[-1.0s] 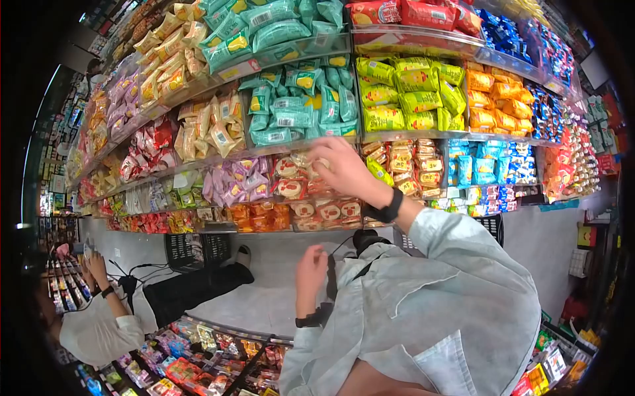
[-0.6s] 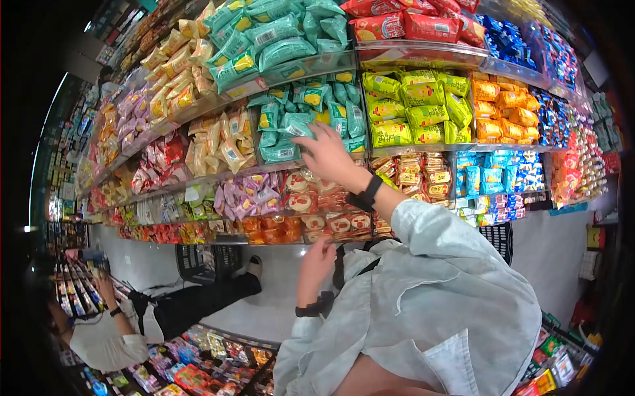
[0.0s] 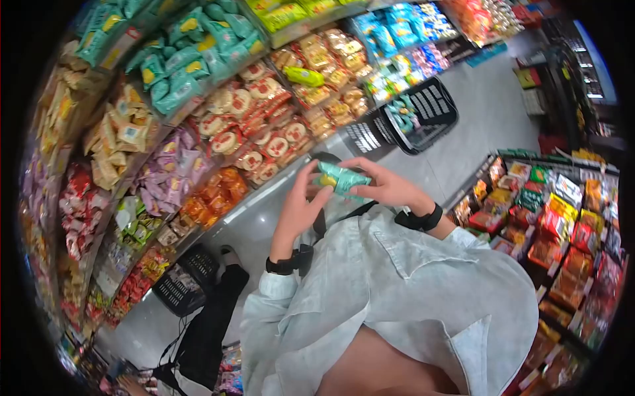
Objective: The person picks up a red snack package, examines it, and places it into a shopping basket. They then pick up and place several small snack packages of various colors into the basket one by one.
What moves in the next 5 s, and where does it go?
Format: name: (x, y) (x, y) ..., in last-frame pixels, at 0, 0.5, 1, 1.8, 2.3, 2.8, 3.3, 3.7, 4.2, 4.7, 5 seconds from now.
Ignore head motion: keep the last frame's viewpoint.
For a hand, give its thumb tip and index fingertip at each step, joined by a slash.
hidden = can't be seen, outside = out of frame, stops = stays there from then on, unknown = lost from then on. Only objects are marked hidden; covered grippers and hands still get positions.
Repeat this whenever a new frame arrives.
teal snack packet with yellow picture: (342, 178) (392, 219) (479, 237) (516, 222) (519, 161) (519, 131) (402, 139) stops
left hand: (328, 187)/(318, 167) (371, 210)/(370, 214) (468, 229)/(459, 233) (504, 221)/(502, 214) (510, 159)/(506, 154) (504, 133)/(500, 134) (502, 162)/(500, 162) (498, 174)/(495, 173) (441, 229)/(438, 227) (425, 217)/(421, 216) (395, 191)/(390, 189)
right hand: (352, 190)/(338, 165) (406, 216)/(397, 212) (478, 231)/(470, 235) (515, 218)/(511, 215) (517, 175)/(517, 167) (522, 140)/(519, 133) (505, 142)/(500, 139) (501, 150)/(497, 148) (476, 219)/(470, 216) (443, 201)/(436, 198) (409, 167)/(398, 166)

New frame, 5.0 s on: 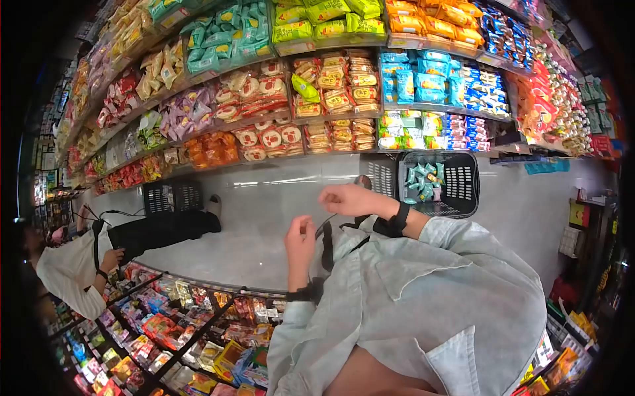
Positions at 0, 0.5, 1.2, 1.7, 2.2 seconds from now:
lime green snack packet: (305, 88) (305, 88) (307, 85) (345, 116) (404, 274)
left hand: (309, 223)/(308, 219) (316, 151)/(314, 142) (315, 93)/(314, 78) (338, 136)/(344, 121) (381, 275)/(393, 279)
right hand: (327, 208)/(323, 202) (363, 162)/(362, 158) (342, 184)/(346, 181) (347, 198)/(356, 191) (403, 284)/(418, 278)

